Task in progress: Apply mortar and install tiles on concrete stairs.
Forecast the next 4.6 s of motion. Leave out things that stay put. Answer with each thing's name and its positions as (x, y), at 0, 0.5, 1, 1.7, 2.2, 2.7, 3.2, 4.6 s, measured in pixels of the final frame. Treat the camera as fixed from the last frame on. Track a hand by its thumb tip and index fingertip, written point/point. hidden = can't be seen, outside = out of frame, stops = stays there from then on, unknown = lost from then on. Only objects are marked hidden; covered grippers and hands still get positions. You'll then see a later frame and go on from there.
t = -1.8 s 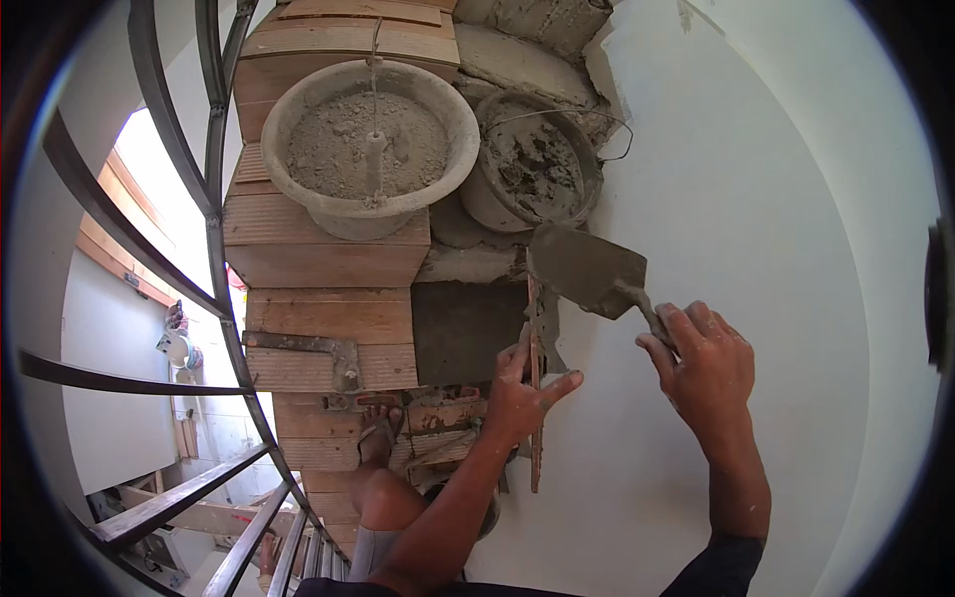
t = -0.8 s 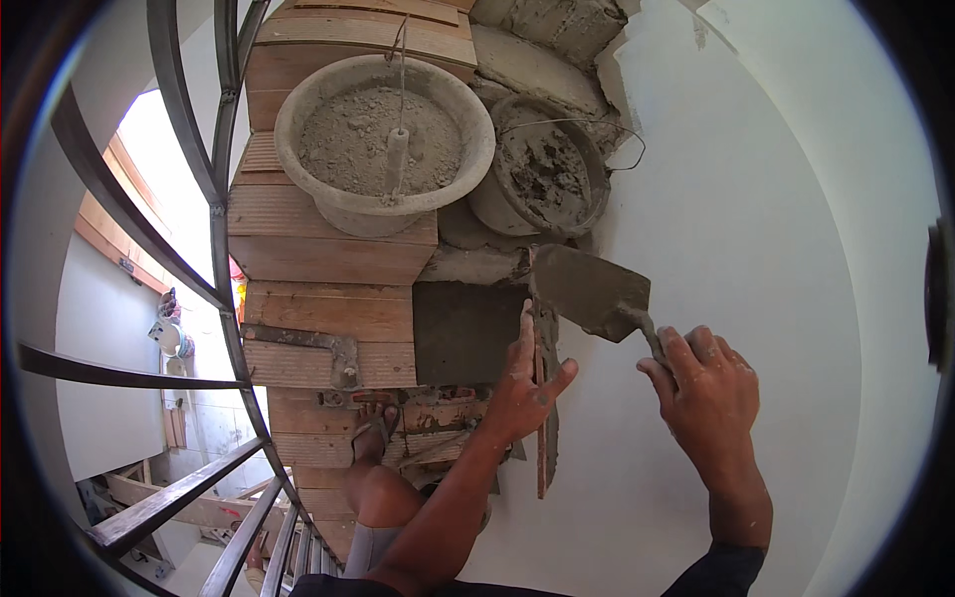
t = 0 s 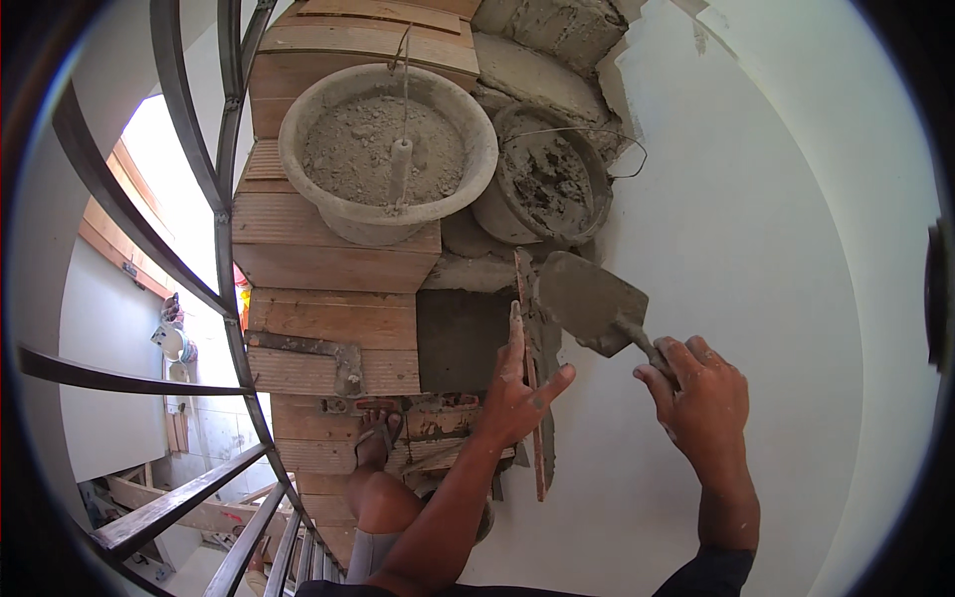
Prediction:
steel trowel with wooden handle: (609, 315) (587, 349) (606, 288) (610, 321) (599, 311) (568, 406) (561, 480) (584, 487)
long ribbed wood-look tile: (537, 373) (543, 387) (551, 381) (549, 374) (550, 378) (536, 369) (506, 377) (515, 376)
left hand: (577, 368)/(510, 319) (575, 386)/(515, 337) (572, 413)/(532, 342) (553, 401)/(530, 338) (496, 358)/(550, 344) (481, 343)/(523, 329) (438, 331)/(490, 320) (464, 335)/(521, 334)
right hand: (647, 373)/(667, 352) (634, 382)/(649, 368) (654, 308)/(660, 318) (659, 334)/(665, 365) (649, 330)/(642, 359) (624, 406)/(612, 418) (616, 484)/(610, 475) (633, 498)/(632, 494)

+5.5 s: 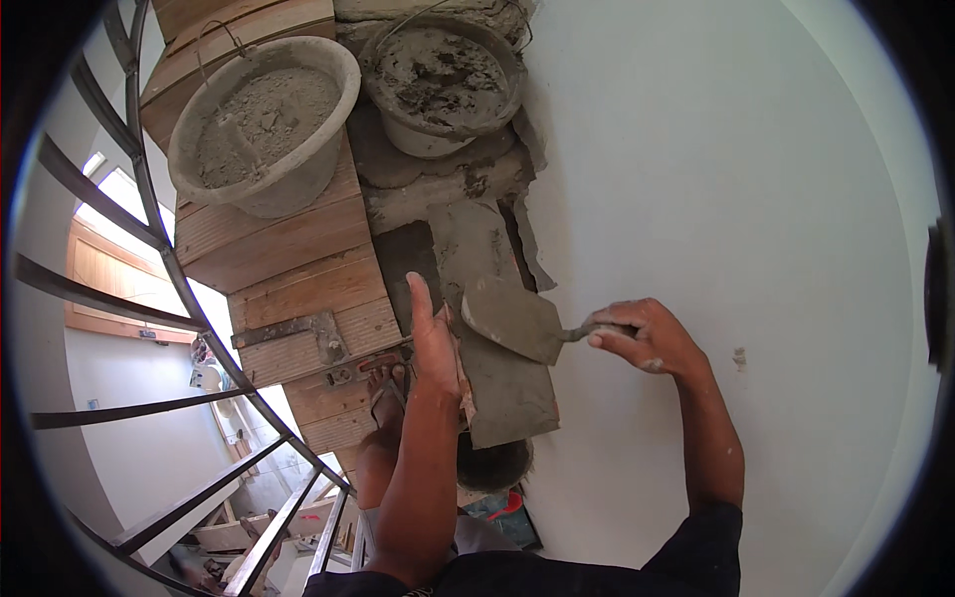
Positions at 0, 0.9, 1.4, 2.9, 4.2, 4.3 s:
steel trowel with wooden handle: (531, 327) (521, 259) (603, 330) (559, 305) (539, 336) (541, 343)
long ribbed wood-look tile: (494, 324) (473, 303) (457, 286) (472, 289) (462, 289) (462, 292)
left hand: (410, 273)/(477, 274) (399, 270)/(456, 244) (377, 261)/(440, 237) (402, 278)/(484, 258) (397, 277)/(476, 259) (394, 278)/(476, 258)
right hand: (593, 344)/(590, 329) (585, 279)/(587, 280) (648, 381)/(657, 366) (631, 342)/(639, 325) (608, 354)/(617, 335) (609, 362)/(616, 342)

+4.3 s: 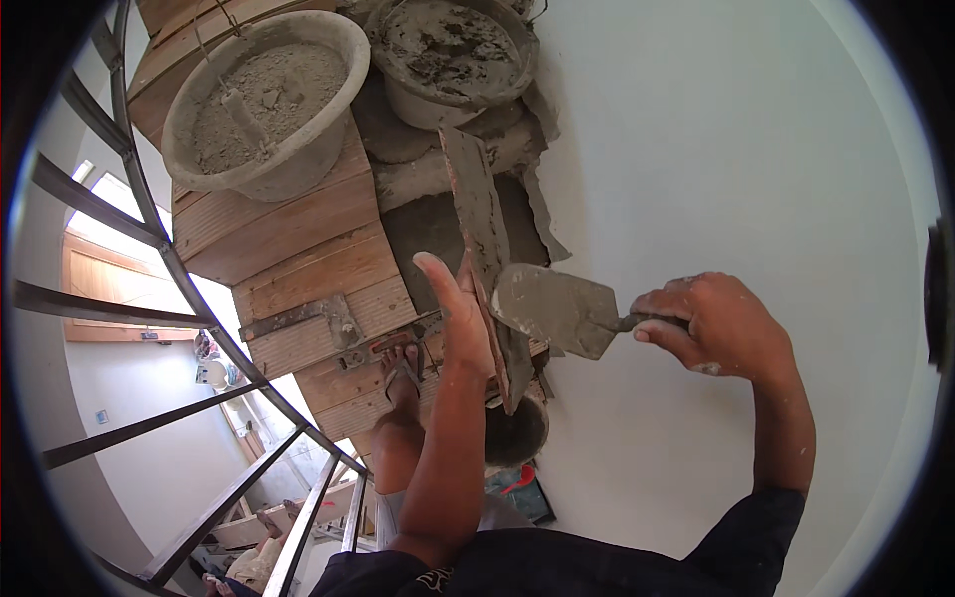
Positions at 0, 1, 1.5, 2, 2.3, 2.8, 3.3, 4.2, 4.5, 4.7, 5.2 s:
steel trowel with wooden handle: (573, 315) (609, 412) (584, 363) (575, 198) (566, 378) (568, 428) (487, 430) (481, 444) stops
long ribbed wood-look tile: (486, 266) (467, 283) (500, 304) (517, 303) (478, 288) (466, 318) (422, 320) (470, 271) stops
left hand: (418, 255)/(497, 230) (386, 269)/(459, 232) (402, 266)/(515, 256) (422, 271)/(543, 269) (405, 269)/(500, 252) (386, 315)/(467, 274) (373, 332)/(437, 291) (491, 294)/(499, 256) (492, 293)/(496, 257) (495, 296)/(499, 257) (503, 290)/(501, 253)
right hand: (643, 332)/(647, 311) (653, 439)/(652, 425) (633, 392)/(636, 368) (621, 230)/(624, 224) (632, 394)/(626, 378) (575, 468)/(582, 462) (471, 454)/(482, 452) (487, 431)/(491, 428) (473, 418)/(474, 417) (469, 422)/(470, 421) (477, 410)/(477, 411)

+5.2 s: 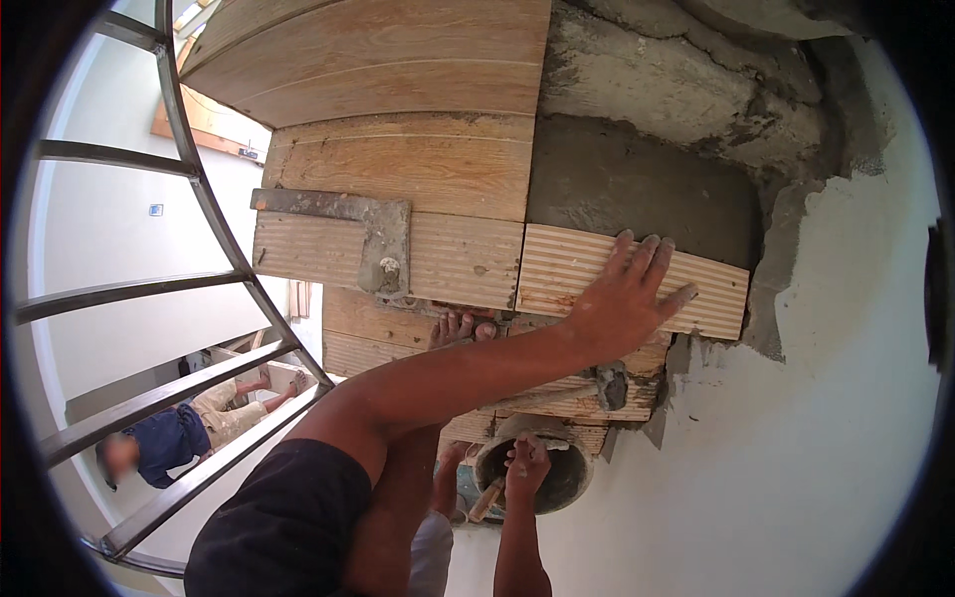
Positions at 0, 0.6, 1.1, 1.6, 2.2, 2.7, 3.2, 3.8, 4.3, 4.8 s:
mortar-covered rubber mallet: (594, 387) (594, 387) (600, 393) (704, 333) (675, 300) (672, 302) (604, 305) (577, 299) (573, 300) (581, 303)
left hand: (660, 334)/(692, 282) (633, 343)/(654, 260) (626, 338)/(645, 261) (628, 336)/(632, 248) (628, 335)/(627, 251) (629, 337)/(628, 250) (517, 324)/(542, 236) (521, 324)/(537, 239) stops
right hand: (522, 437)/(521, 436) (550, 407)/(548, 419) (584, 403)/(585, 403) (665, 387)/(682, 370) (648, 359)/(664, 342) (648, 364)/(666, 348) (593, 371)/(614, 348) (576, 371)/(595, 344) (568, 370)/(586, 345) (567, 371)/(581, 349)

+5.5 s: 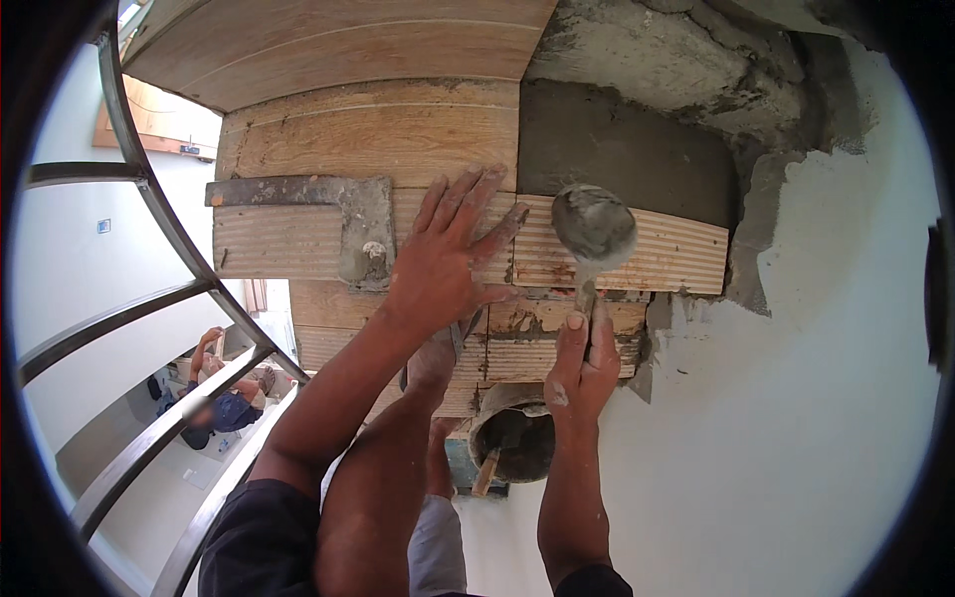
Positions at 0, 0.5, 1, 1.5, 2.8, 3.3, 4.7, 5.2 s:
mortar-covered rubber mallet: (592, 243) (615, 253) (598, 241) (593, 239) (577, 256) (658, 243) (593, 275) (603, 278)
left hand: (511, 295)/(526, 212) (511, 295)/(524, 216) (511, 295)/(522, 212) (510, 298)/(524, 215) (500, 291)/(497, 208) (498, 291)/(499, 206) unknown
right hand: (574, 314)/(581, 290) (585, 315)/(590, 296) (583, 309)/(587, 288) (580, 310)/(589, 288) (566, 332)/(585, 311) (637, 308)/(639, 300) (571, 335)/(572, 320) (577, 344)/(576, 328)

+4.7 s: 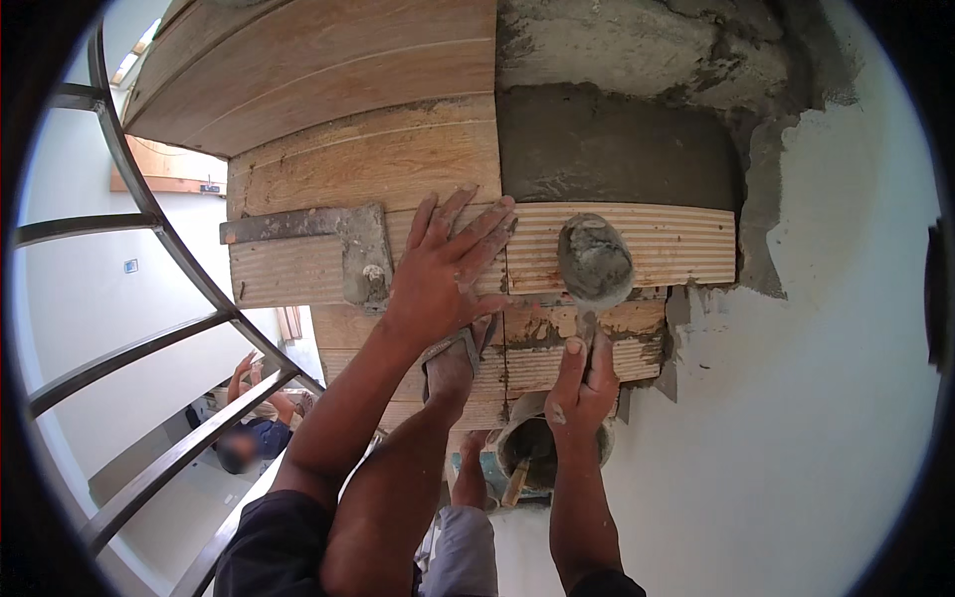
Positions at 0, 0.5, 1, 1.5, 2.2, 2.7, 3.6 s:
mortar-covered rubber mallet: (594, 276) (605, 278) (584, 275) (582, 266) (652, 268) (603, 256) (636, 263)
right hand: (575, 338)/(578, 323) (582, 347)/(583, 331) (571, 342)/(570, 328) (568, 336)/(564, 320) (632, 330)/(624, 322) (609, 331)/(630, 311) (630, 333)/(653, 319)

